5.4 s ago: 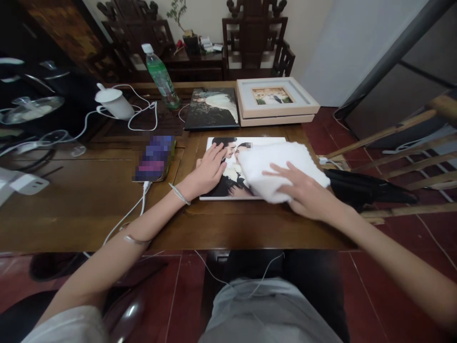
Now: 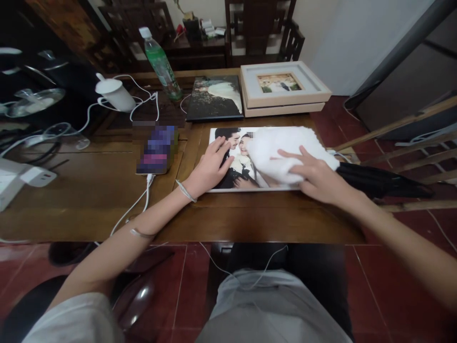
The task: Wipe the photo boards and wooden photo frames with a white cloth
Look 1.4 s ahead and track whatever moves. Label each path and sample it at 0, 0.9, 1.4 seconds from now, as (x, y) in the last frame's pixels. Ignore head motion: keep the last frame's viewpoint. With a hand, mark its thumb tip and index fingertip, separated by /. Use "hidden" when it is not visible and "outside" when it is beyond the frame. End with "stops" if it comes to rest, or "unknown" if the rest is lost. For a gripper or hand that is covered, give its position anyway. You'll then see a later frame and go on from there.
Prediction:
white cloth: (287, 153) (301, 191) (280, 121)
right hand: (303, 181)/(281, 181) (321, 224)/(309, 235) (289, 141)/(268, 137)

